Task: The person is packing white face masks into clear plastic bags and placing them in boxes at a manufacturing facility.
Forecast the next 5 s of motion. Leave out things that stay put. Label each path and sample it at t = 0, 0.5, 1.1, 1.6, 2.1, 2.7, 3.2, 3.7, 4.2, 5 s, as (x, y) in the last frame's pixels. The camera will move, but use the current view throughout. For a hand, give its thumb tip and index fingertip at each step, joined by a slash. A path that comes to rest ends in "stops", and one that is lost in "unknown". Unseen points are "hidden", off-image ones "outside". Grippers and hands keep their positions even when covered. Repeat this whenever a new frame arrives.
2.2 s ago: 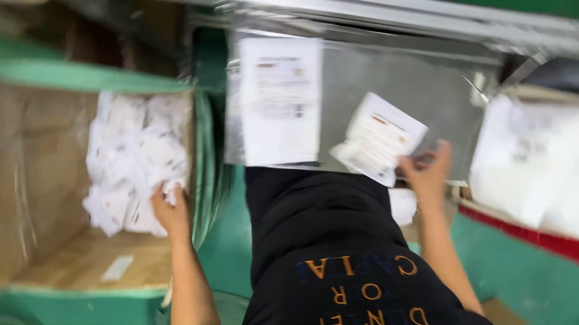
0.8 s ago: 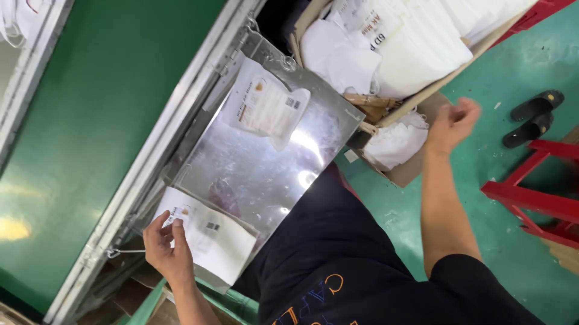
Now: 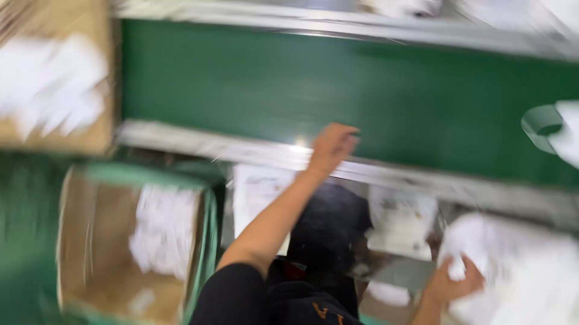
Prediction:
large cardboard box with green cover: (134, 246) (134, 246) (151, 240) (138, 266) (125, 249) (149, 234) (154, 241) (137, 251) (148, 236) (207, 260)
pile of bagged masks: (165, 230) (165, 230) (150, 230) (143, 257) (131, 247) (155, 231) (157, 235) (143, 244) (148, 229) (203, 215)
left hand: (354, 139)/(355, 130) (121, 293)/(117, 293) (142, 301)/(142, 313) outside (111, 321)/(107, 319) (135, 294)/(132, 290) (134, 294)/(130, 289) (127, 292)/(122, 286) (150, 282)/(144, 277) (218, 265)/(208, 252)
right hand: (450, 256)/(461, 258) (244, 189)/(245, 180) (197, 189)/(200, 175) (204, 202)/(197, 193) (181, 202)/(175, 194) (206, 196)/(207, 191) (223, 201)/(224, 195) (192, 219)/(191, 209) (195, 229)/(183, 215) (213, 234)/(199, 224)

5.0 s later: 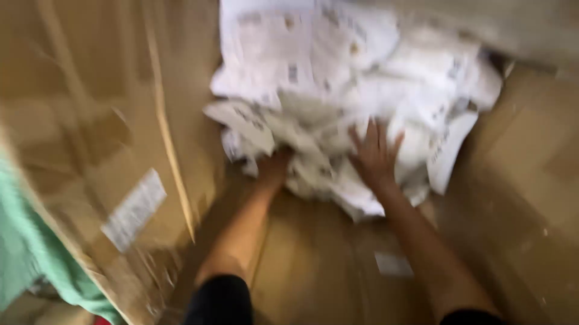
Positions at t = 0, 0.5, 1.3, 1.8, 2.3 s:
pile of bagged masks: (348, 99) (359, 123) (325, 112) (331, 71) (328, 83)
left hand: (291, 166)/(295, 140) (313, 112)/(304, 76) (294, 116)/(276, 96) (295, 148)/(290, 119) (297, 165)/(300, 156)
right hand: (348, 153)/(353, 124) (337, 118)/(352, 80) (336, 123)/(356, 112) (355, 149)/(383, 135) (359, 178)/(356, 173)

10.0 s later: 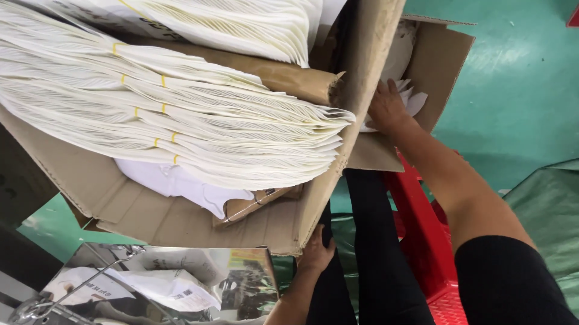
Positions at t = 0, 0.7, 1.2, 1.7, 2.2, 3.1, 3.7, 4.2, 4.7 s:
stack of white masks: (394, 104) (410, 95) (417, 120) outside (315, 164) (192, 251) stops
stack of white masks: hidden hidden hidden hidden hidden (372, 122) (387, 123) (387, 174) (329, 223)
left hand: (336, 239)/(322, 223) (350, 244)/(335, 226) (336, 240)/(323, 219) (348, 245)/(340, 225) (345, 256)/(339, 238) (359, 270)/(349, 255) (359, 263)/(348, 249) (349, 259)/(337, 242) (340, 278)/(331, 256)
right hand: (372, 123)/(359, 94) (377, 118)/(367, 100) (420, 127)/(417, 78) outside (338, 201)/(354, 146) (374, 138)/(357, 103) (373, 147)/(363, 135) (396, 188)/(392, 162) unknown

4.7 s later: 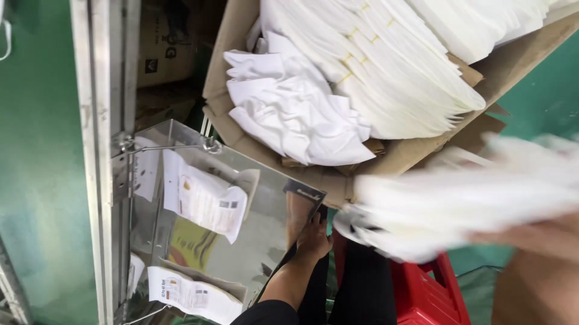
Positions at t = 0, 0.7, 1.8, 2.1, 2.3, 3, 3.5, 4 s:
stack of white masks: (316, 164) (180, 240) stops
small bunch of white masks: hidden hidden (333, 200) (328, 236) (342, 236) (318, 239) (334, 302) outside
thick stack of white masks: hidden hidden (336, 121) (337, 119) (332, 115) (333, 153) (497, 301) outside
left hand: (330, 238)/(321, 220) (326, 224)/(316, 212) (329, 200)/(325, 194) (325, 233)/(320, 229) (341, 239)/(335, 235) (316, 242)/(311, 238) (319, 307)/(317, 281) outside

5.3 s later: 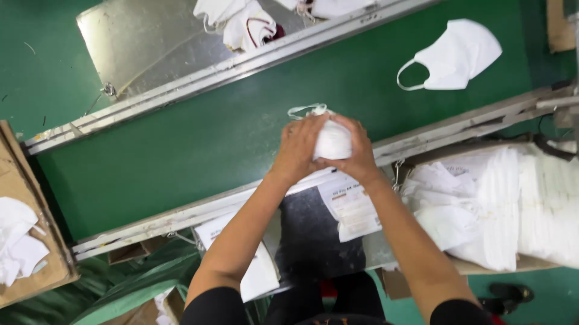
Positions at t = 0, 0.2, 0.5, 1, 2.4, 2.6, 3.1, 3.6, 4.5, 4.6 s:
thick stack of white masks: (330, 138) (334, 137) (336, 179) (402, 247) (444, 311) (444, 305) (430, 312) (431, 295) (449, 293) (450, 298)
left hand: (328, 161)/(328, 111) (335, 157)/(326, 118) (342, 170)/(333, 135) (358, 227)/(391, 192) (404, 282)/(444, 270) (402, 272)/(439, 258) (417, 268)/(445, 250) (367, 258)/(387, 240) (417, 256)/(428, 230) (419, 259)/(428, 232)
right hand: (317, 158)/(338, 117) (325, 155)/(337, 121) (420, 199)/(383, 142) (448, 290)/(488, 278) outside/(506, 309) outside/(514, 301) outside/(516, 312) outside outside outside

